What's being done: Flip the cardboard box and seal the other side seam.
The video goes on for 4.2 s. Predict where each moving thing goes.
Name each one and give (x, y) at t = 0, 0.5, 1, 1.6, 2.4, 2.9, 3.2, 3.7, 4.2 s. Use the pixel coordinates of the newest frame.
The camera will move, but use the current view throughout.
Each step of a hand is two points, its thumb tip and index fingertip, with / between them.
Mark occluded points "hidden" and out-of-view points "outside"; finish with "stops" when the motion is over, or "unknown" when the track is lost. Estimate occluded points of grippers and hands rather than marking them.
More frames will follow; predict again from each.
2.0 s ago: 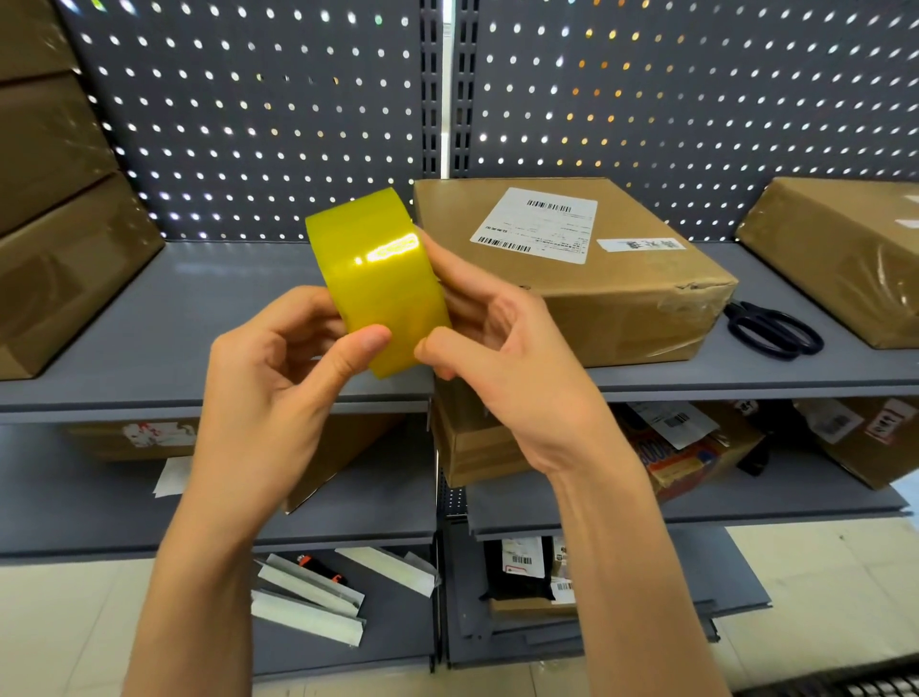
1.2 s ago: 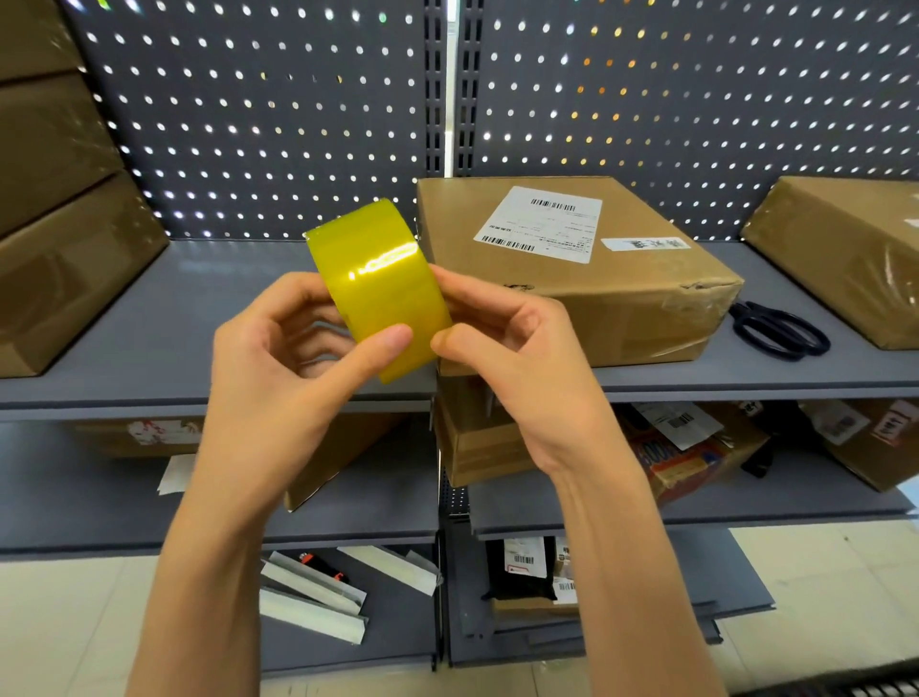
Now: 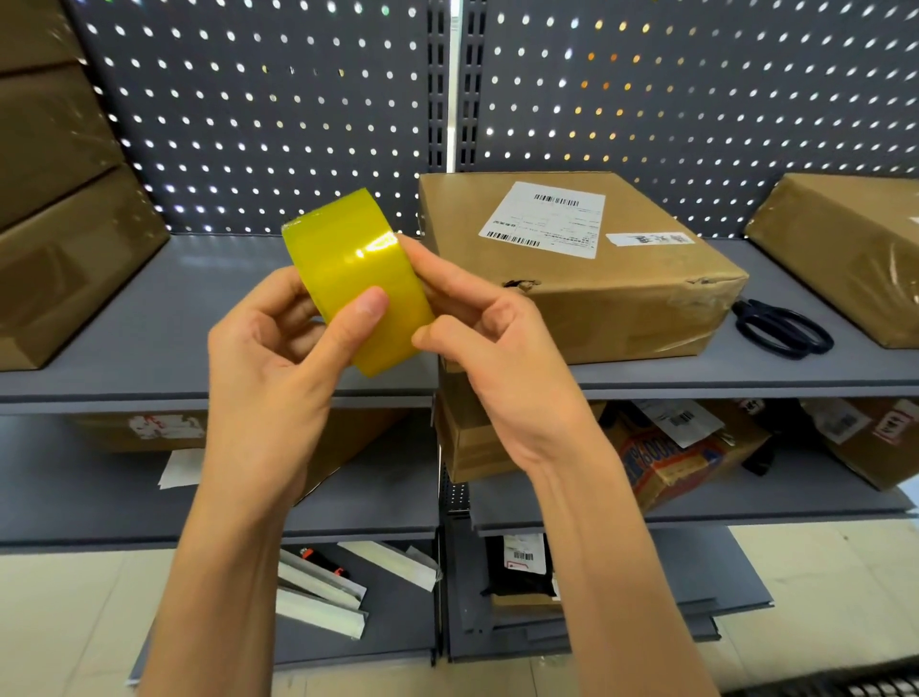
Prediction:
yellow packing tape roll: (359, 280) (345, 292) (363, 274) (347, 288) (350, 269) (345, 284) (359, 276) (361, 297) (371, 289)
left hand: (376, 292)/(373, 254) (323, 267)/(354, 256) (408, 312)/(400, 272) (323, 252)/(376, 267) (366, 250)/(379, 241) (337, 259)/(352, 258) (367, 248)/(377, 240) (355, 266)/(366, 258) (425, 313)/(408, 269)
right hand: (415, 347)/(400, 235) (412, 353)/(390, 255) (423, 339)/(407, 228) (417, 354)/(402, 255) (414, 338)/(403, 241) (412, 340)/(392, 242) (422, 330)/(401, 245) (425, 337)/(398, 266) (437, 328)/(417, 261)

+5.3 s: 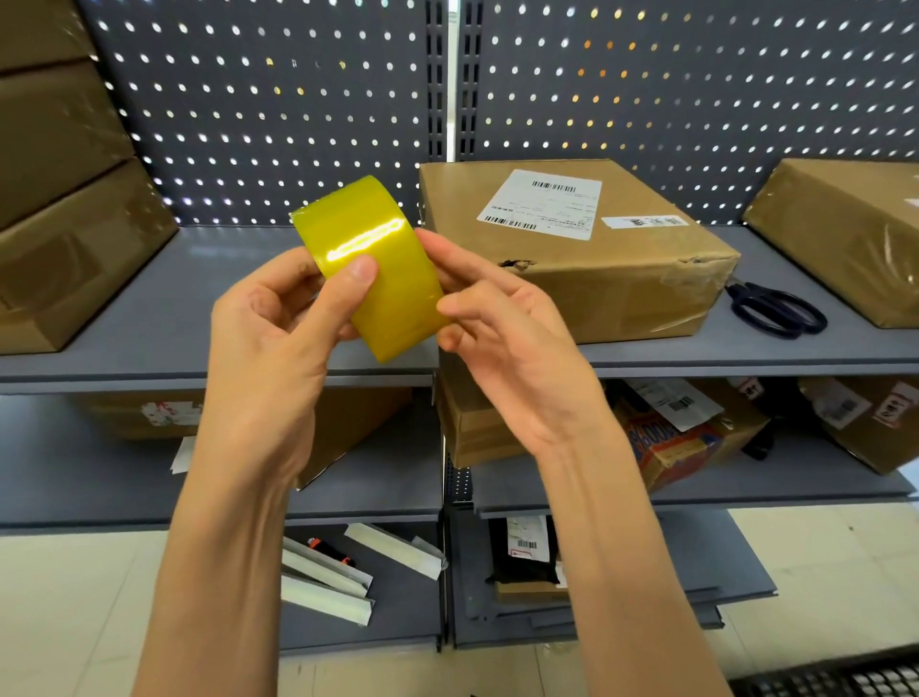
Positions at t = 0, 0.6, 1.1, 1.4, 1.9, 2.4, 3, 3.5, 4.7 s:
yellow packing tape roll: (370, 267) (374, 272) (371, 270) (368, 267) (372, 279) (367, 276) (373, 272) (377, 275) (377, 250)
left hand: (380, 255)/(377, 240) (377, 270)/(381, 243) (385, 263)/(384, 246) (368, 263)/(389, 245) (377, 265)/(386, 248) (379, 261)/(382, 249) (378, 269)/(392, 248) (386, 271)/(389, 248) (397, 253)/(394, 227)
right hand: (427, 316)/(406, 244) (429, 323)/(409, 256) (425, 323)/(407, 256) (419, 322)/(402, 246) (420, 317)/(407, 257) (417, 325)/(401, 261) (422, 314)/(410, 257) (422, 329)/(415, 266) (413, 321)/(419, 250)

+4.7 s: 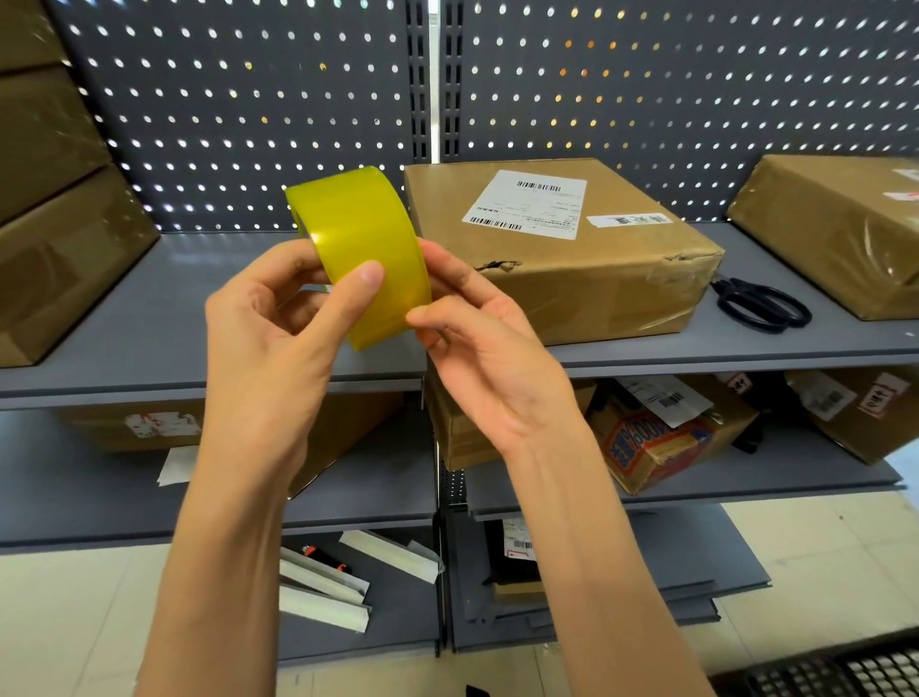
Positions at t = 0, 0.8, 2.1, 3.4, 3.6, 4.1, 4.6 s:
yellow packing tape roll: (359, 254) (362, 248) (340, 264) stops
left hand: (378, 258)/(375, 231) (391, 260)/(383, 236) (400, 310)/(378, 240) (383, 337)/(384, 264) (387, 334)/(386, 266) (398, 317)/(385, 254) (403, 320)/(399, 253)
right hand: (398, 326)/(402, 253) (401, 312)/(409, 243) (405, 272)/(401, 254) (408, 290)/(412, 294) (412, 294)/(416, 300) (416, 274)/(415, 245) (423, 277)/(408, 254)

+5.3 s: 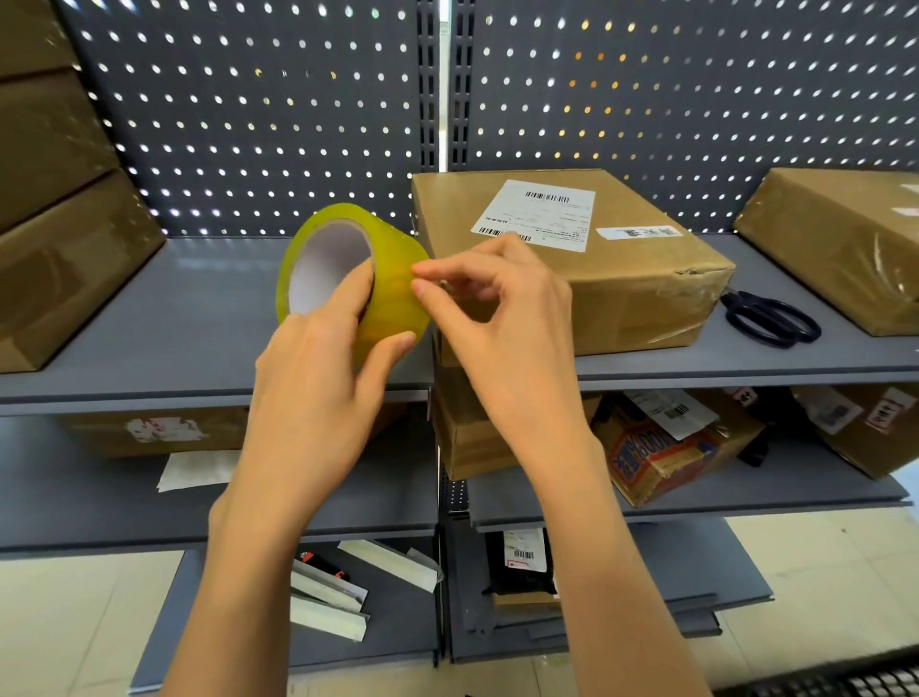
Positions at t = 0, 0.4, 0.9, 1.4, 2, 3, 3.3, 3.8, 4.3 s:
yellow packing tape roll: (355, 277) (349, 270) (336, 292) (344, 287) (349, 286) (342, 289) (347, 288) (359, 302) (382, 330)
left hand: (419, 325)/(402, 268) (413, 335)/(399, 268) (395, 326)/(384, 273) (403, 322)/(397, 274) (407, 332)/(402, 273) (400, 322)/(382, 287) (405, 313)/(381, 289) (410, 310)/(398, 293) (444, 359)/(414, 296)
right hand: (419, 279)/(413, 262) (402, 280)/(405, 284) (421, 261)/(434, 273) (402, 301)/(418, 251) (430, 287)/(417, 245) (409, 296)/(418, 304) (413, 294)/(417, 296) (403, 295)/(416, 308) (395, 262)/(425, 281)

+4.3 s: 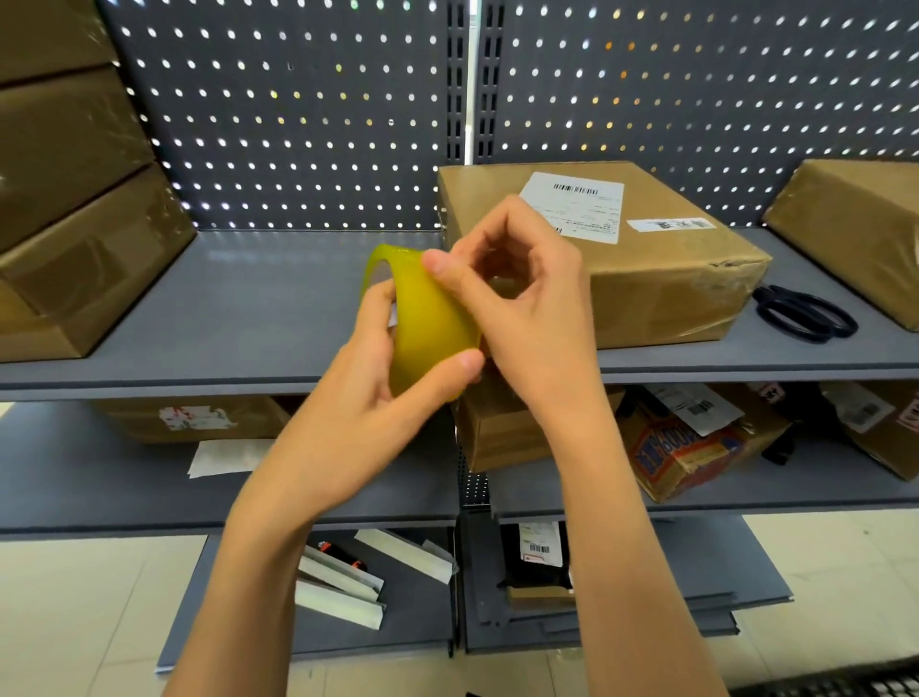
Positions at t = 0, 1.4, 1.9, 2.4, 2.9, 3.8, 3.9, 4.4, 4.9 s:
yellow packing tape roll: (424, 319) (561, 415) (557, 386) (527, 384) (522, 387) (546, 388) (544, 410) (532, 418) (528, 414)
left hand: (488, 347)/(455, 286) (581, 348)/(583, 367) (590, 315)/(590, 333) (575, 326)/(552, 330) (560, 322)/(540, 330) (569, 328)/(559, 342) (563, 342)/(559, 364) (551, 355)/(551, 375) (554, 351)/(546, 368)
right hand: (436, 252)/(466, 271) (564, 211)/(592, 216) (506, 199)/(543, 186) (486, 212)/(511, 207) (493, 209)/(503, 189) (481, 260)/(466, 216) (481, 259)/(466, 215) (483, 256)/(471, 212) (492, 242)/(476, 205)

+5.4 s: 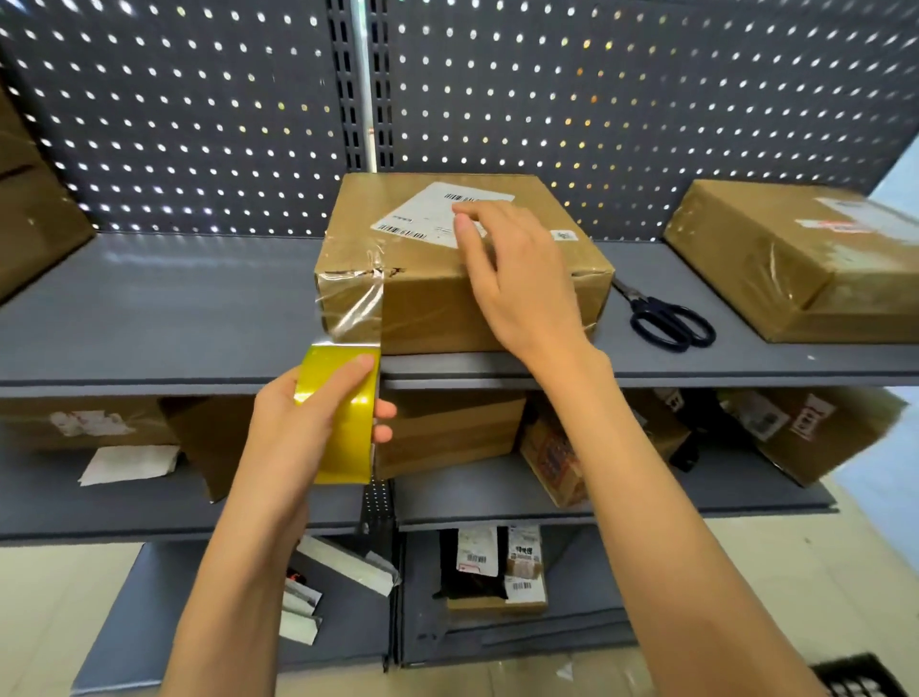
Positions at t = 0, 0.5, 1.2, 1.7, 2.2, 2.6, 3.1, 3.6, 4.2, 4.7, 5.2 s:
yellow packing tape roll: (339, 414) (337, 417) (345, 419) (346, 421) (346, 422) (344, 423) (340, 424) (336, 439) (404, 447) (505, 434) (520, 406)
black-handled scissors: (658, 315) (644, 306) (642, 302) (588, 210) (478, 353) (458, 371) (425, 360) (417, 370) (587, 255) (625, 314) (629, 314)
left hand: (370, 353)/(374, 370) (369, 355)/(375, 368) (373, 354)/(378, 366) (374, 357)/(378, 367) (376, 360)/(374, 368) (375, 359)/(378, 370) (369, 361)/(372, 372) (362, 372)/(366, 388) (442, 395)/(442, 397) (552, 393)/(540, 402) (563, 371)/(550, 371)
right hand: (465, 216)/(456, 214) (663, 308)/(673, 296) (652, 319)/(673, 314) (569, 256)/(605, 230) (466, 410)/(509, 355) (445, 420)/(483, 372) (431, 383)/(453, 365) (432, 392)/(444, 373) (587, 282)/(599, 267) (645, 322)/(648, 322) (655, 240)/(638, 278)

